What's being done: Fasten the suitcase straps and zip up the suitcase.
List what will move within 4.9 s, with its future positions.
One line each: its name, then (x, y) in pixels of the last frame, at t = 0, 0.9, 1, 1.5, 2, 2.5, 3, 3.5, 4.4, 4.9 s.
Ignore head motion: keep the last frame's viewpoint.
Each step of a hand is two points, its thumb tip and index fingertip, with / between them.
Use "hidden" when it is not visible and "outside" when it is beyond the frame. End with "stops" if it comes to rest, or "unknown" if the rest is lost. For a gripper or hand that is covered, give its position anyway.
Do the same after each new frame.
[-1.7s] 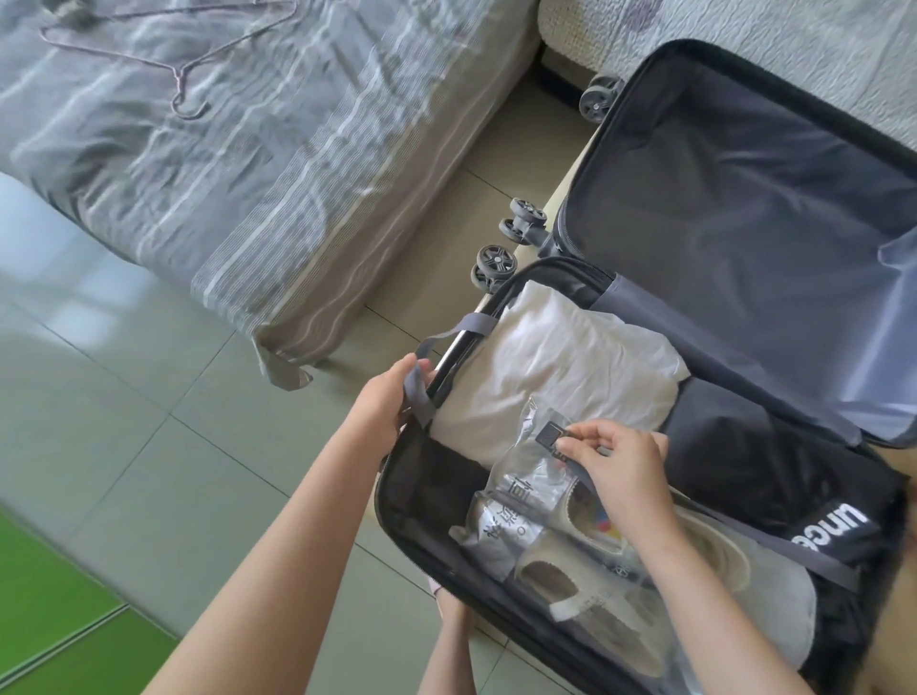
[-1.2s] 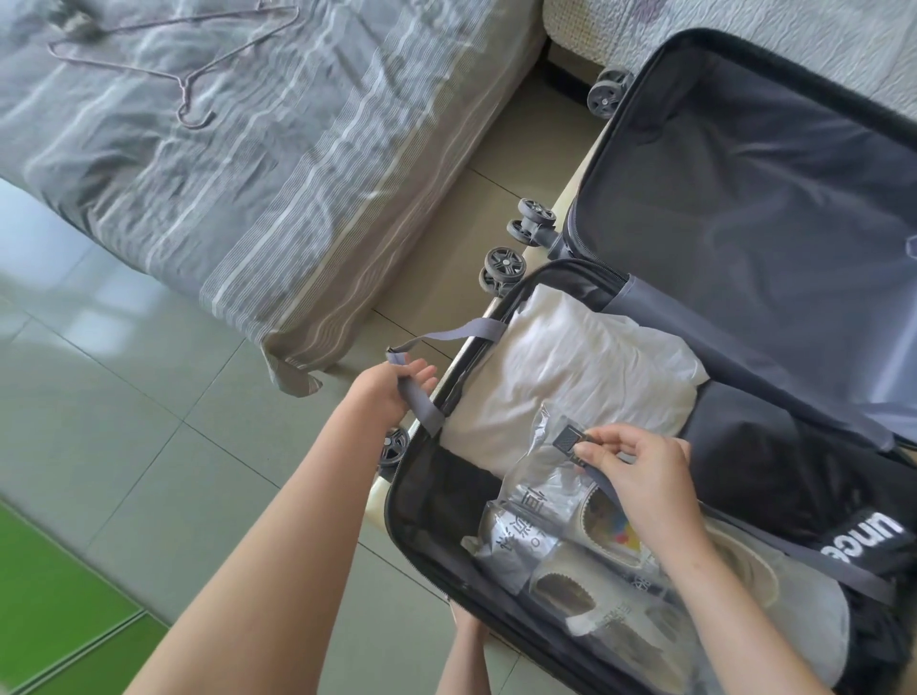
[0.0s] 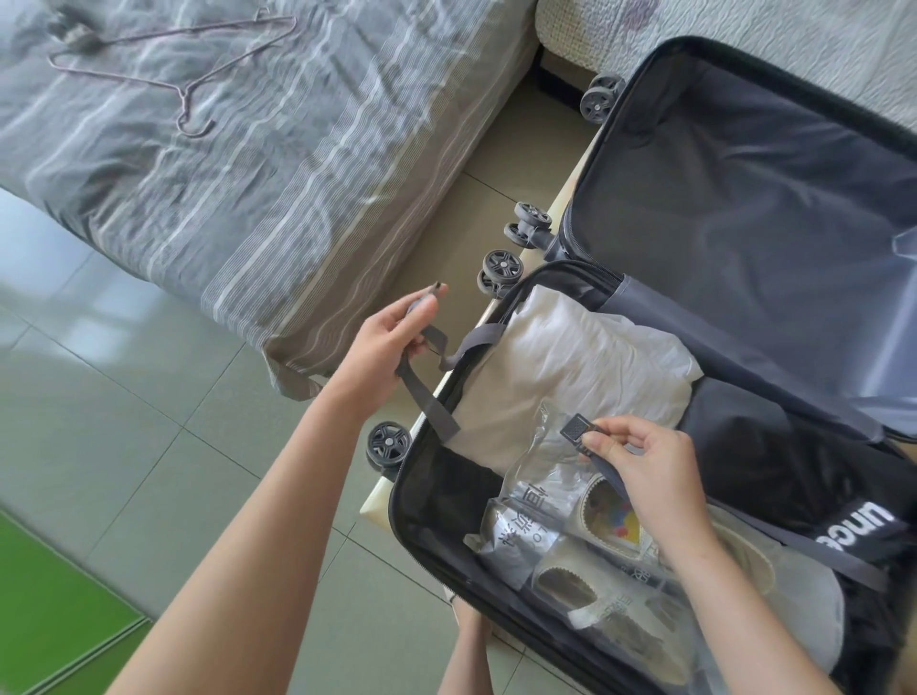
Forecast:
gray strap with buckle: (427, 337) (530, 410) (554, 423) (611, 439) (625, 442) (624, 431) (639, 442) (638, 442) (612, 435) (699, 475)
gray strap with buckle: (599, 456) (668, 483) (685, 491) (755, 529) (763, 535) (839, 571) (878, 571) (877, 572) (809, 552) outside
left hand: (434, 298)/(448, 293) (549, 397)/(552, 397) (564, 405)/(572, 411) (604, 427)/(607, 423) (624, 441)/(626, 435) (671, 478)/(674, 475) (660, 518)/(667, 473) (662, 520)/(668, 482) (643, 514)/(649, 478) (707, 558)/(697, 476)
right hand: (578, 433)/(582, 419) (606, 432)/(608, 420) (609, 433)/(613, 423) (622, 445)/(623, 442) (629, 454)/(630, 449) (686, 490)/(680, 489) (664, 530)/(680, 492) (673, 523)/(674, 488) (660, 524)/(677, 487) (708, 550)/(745, 496)

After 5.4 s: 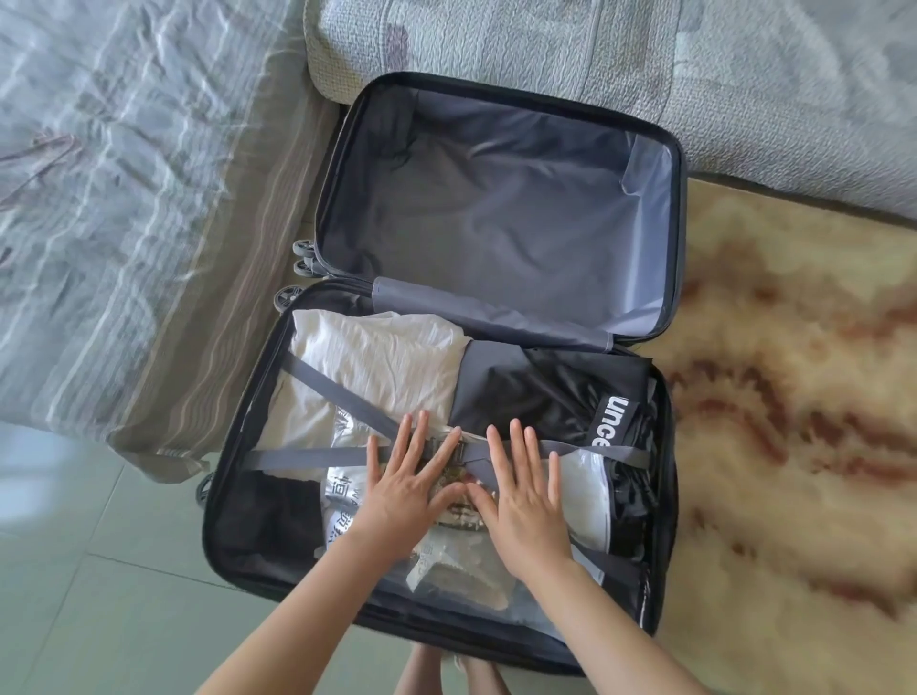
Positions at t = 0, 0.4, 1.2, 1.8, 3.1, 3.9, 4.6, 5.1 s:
black hard-shell suitcase: (480, 341) (480, 341) (480, 341) (498, 278) (536, 179) (518, 316) (488, 422) (472, 439)
left hand: (465, 483)/(456, 422) (468, 387)/(454, 342) (481, 196)/(481, 162) (489, 134)/(489, 100) outside (455, 228)/(511, 151) (463, 441)/(493, 247) (394, 650)/(421, 530)
right hand: (474, 475)/(498, 435) (501, 399)/(505, 353) (520, 179)/(530, 155) (554, 132)/(573, 75) outside (639, 120)/(668, 53) (535, 463)/(574, 266) (469, 694)/(484, 542)

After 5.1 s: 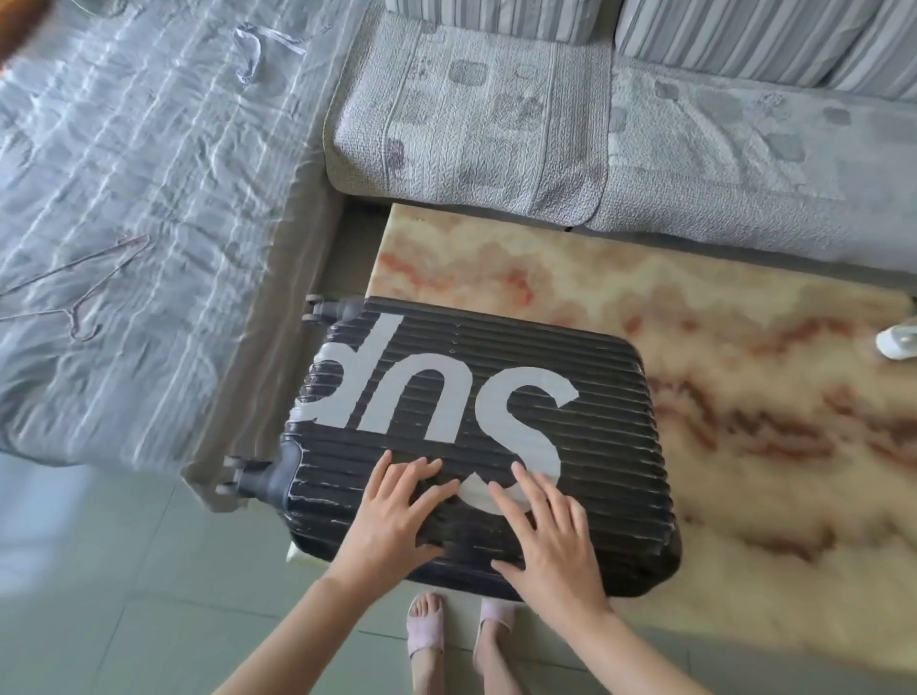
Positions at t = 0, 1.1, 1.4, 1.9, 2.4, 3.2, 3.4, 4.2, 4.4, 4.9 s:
black hard-shell suitcase: (480, 437) (467, 468) (466, 470) (463, 465) (463, 465) (463, 465) (459, 451) stops
left hand: (443, 565)/(455, 483) (427, 610)/(444, 554) (431, 609)/(446, 555) (439, 529)/(439, 477) (443, 493)/(447, 464) (522, 362)/(511, 346) (521, 358)/(511, 355) (554, 355)/(538, 359) stops
right hand: (493, 589)/(495, 490) (487, 639)/(483, 560) (484, 631)/(485, 559) (477, 547)/(500, 494) (490, 521)/(506, 478) (581, 354)/(569, 349) (578, 354)/(565, 357) (554, 362)/(547, 365) (589, 357)/(577, 366) (631, 385)/(614, 388)

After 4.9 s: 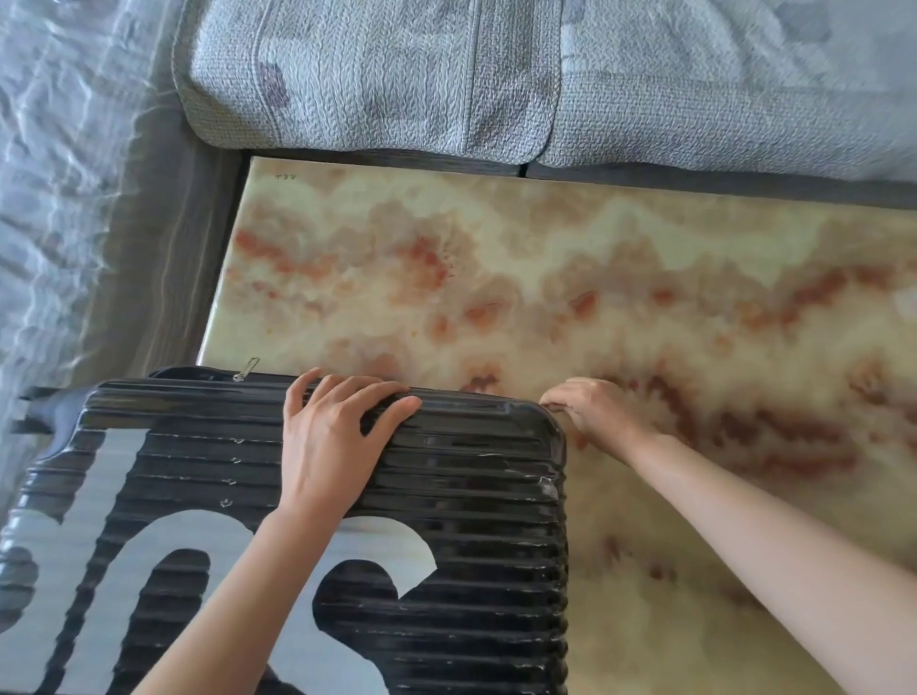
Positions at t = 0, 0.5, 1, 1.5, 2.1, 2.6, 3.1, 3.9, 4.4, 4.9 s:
left hand: (412, 394)/(403, 395) (566, 429)/(531, 399) (566, 427)/(530, 399) (570, 424)/(534, 398) (571, 431)/(540, 396) (576, 632)/(564, 488) (576, 618)/(570, 487) (573, 620)/(568, 494) outside outside
right hand: (568, 406)/(543, 412) (558, 411)/(538, 412) (581, 446)/(562, 435) (588, 558)/(567, 537) (577, 596)/(560, 569) (577, 580)/(558, 565) outside/(558, 684) outside outside outside

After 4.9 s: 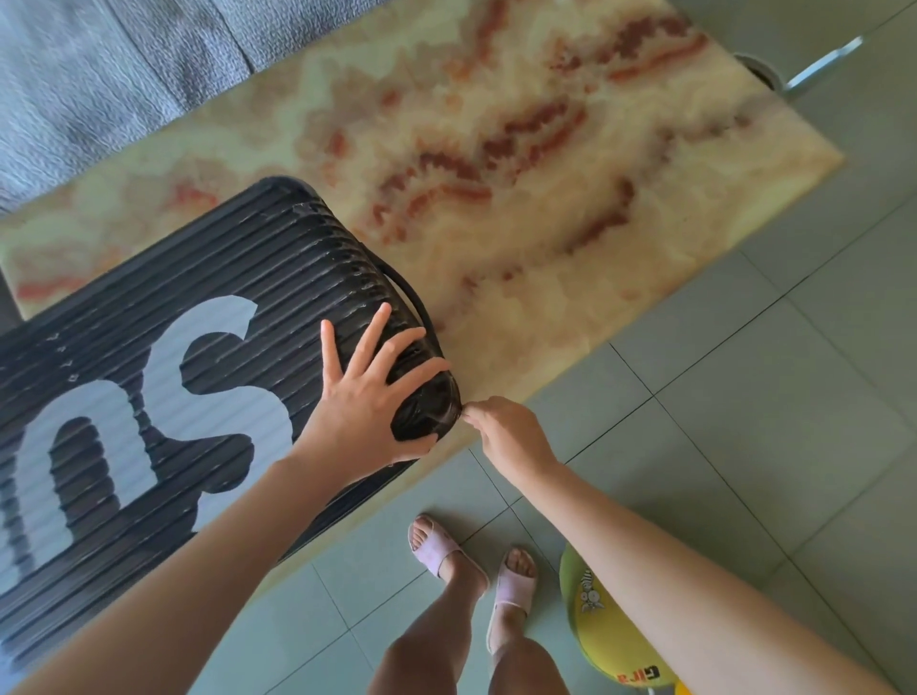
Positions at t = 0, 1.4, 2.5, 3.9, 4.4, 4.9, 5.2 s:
black hard-shell suitcase: (186, 401) (149, 442) (109, 470) (9, 549) outside (71, 503) (74, 499)
left hand: (439, 431)/(444, 363) (304, 549)/(271, 427) (285, 530)/(262, 435) (125, 633)/(66, 558) outside (134, 652)/(112, 631) (138, 655)/(143, 658)
right hand: (488, 434)/(470, 429) (390, 526)/(392, 524) (251, 627)/(247, 627) (102, 691)/outside outside outside outside/(6, 654)

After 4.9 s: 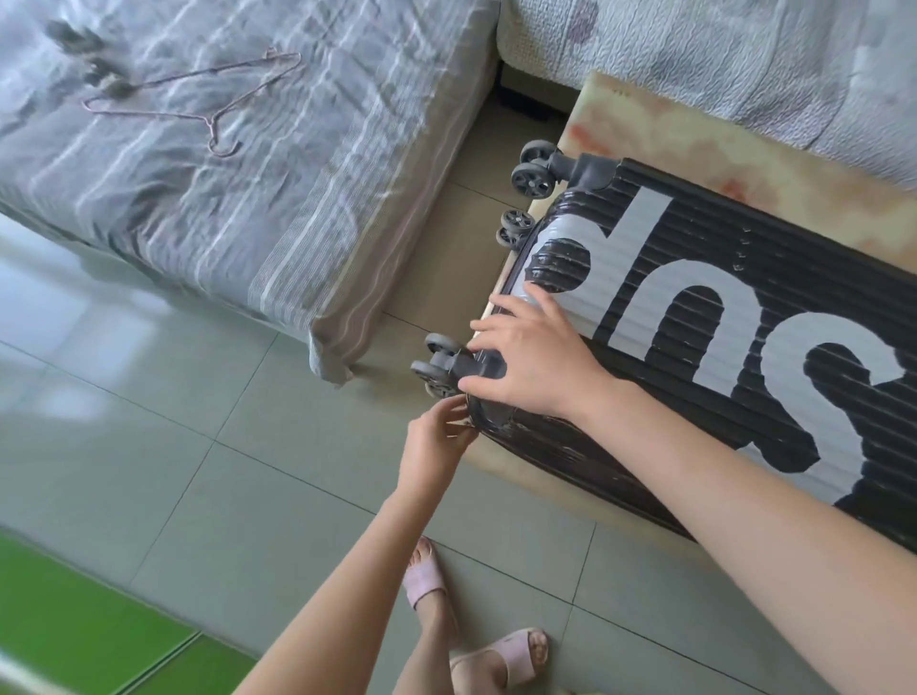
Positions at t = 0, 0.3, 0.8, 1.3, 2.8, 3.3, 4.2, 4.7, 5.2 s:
black hard-shell suitcase: (709, 365) (701, 361) (684, 344) (684, 336) (688, 338) (676, 315) (657, 300) (645, 302) (651, 279)
left hand: (473, 432)/(471, 401) (467, 435)/(465, 440) (425, 378)/(427, 386) (476, 292)/(472, 304) (524, 208)/(520, 217) (518, 200)/(520, 212) (523, 194)/(556, 185) (541, 77)/(552, 148) (598, 155)/(575, 185)
right hand: (452, 375)/(459, 338) (445, 388)/(471, 357) (459, 388)/(489, 368) (461, 394)/(493, 373) (564, 141)/(587, 175) (587, 121)/(602, 182) (550, 193)/(557, 207) (545, 197)/(550, 206) (574, 197)/(583, 197)

